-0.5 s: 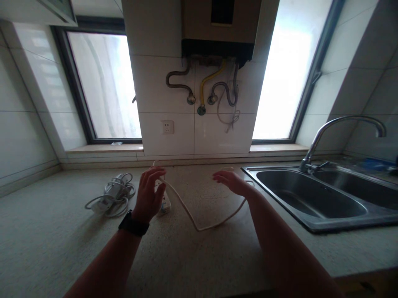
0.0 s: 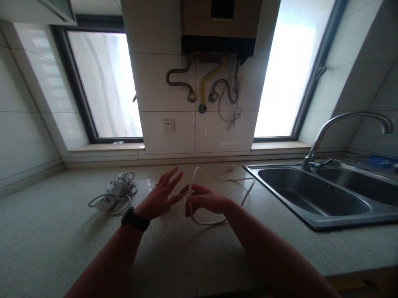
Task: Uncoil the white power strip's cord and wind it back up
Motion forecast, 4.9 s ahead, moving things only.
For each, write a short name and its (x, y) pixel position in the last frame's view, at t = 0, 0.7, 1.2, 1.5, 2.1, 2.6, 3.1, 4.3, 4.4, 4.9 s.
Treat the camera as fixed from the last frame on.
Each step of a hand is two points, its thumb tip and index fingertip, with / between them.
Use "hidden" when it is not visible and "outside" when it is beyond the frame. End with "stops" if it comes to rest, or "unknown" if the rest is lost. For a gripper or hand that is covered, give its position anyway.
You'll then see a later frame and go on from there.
white power strip with cord: (164, 198) (164, 199) (182, 195) (176, 196) (173, 190) (190, 179) (187, 195) (189, 210) (189, 210) (190, 214)
left hand: (180, 195)/(183, 174) (153, 200)/(170, 190) (175, 207)/(181, 191) (175, 192)/(183, 184) (165, 178)/(174, 183) (180, 184)/(172, 174) (194, 210)/(188, 172) (195, 195)/(199, 180) (195, 195)/(200, 181) (196, 191)/(201, 186)
right hand: (190, 200)/(184, 197) (226, 180)/(225, 168) (199, 190)/(191, 177) (186, 199)/(184, 187) (180, 224)/(184, 177) (194, 177)/(191, 182) (191, 180)/(191, 190) (201, 184)/(203, 181) (202, 184)/(203, 183) (198, 185)/(199, 181)

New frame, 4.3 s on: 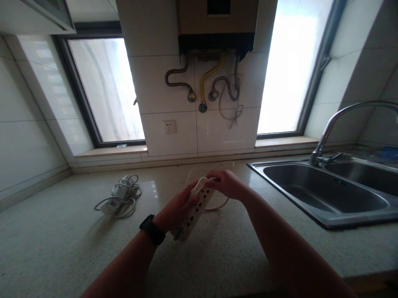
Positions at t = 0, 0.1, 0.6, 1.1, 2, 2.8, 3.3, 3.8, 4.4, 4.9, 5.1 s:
white power strip with cord: (193, 211) (193, 211) (194, 215) (194, 209) (185, 200) (188, 229) (185, 234) (186, 234) (189, 198) (189, 191) (189, 190)
left hand: (198, 196)/(201, 181) (199, 196)/(203, 182) (200, 192)/(204, 186) (201, 194)/(201, 187) (185, 178)/(187, 182) (190, 196)/(205, 212) (192, 196)/(210, 222) (199, 197)/(214, 227) (181, 181)/(191, 180) (190, 193)/(193, 170) (189, 195)/(190, 169)
right hand: (204, 184)/(206, 181) (205, 184)/(207, 183) (201, 185)/(202, 181) (201, 184)/(203, 183) (201, 180)/(207, 185) (216, 216)/(191, 183) (215, 227)/(194, 198) (218, 227)/(196, 202) (202, 187)/(199, 181) (192, 183)/(197, 181) (192, 184)/(197, 183)

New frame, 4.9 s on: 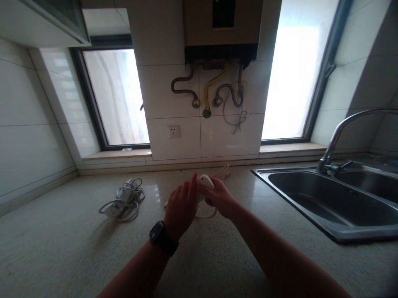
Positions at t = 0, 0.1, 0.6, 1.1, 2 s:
white power strip with cord: (193, 197) (193, 196) (188, 197) (187, 196) (184, 191)
right hand: (195, 189)/(200, 187) (196, 191)/(201, 189) (204, 194)/(196, 187) (197, 190)/(190, 184) (194, 187)/(193, 179)

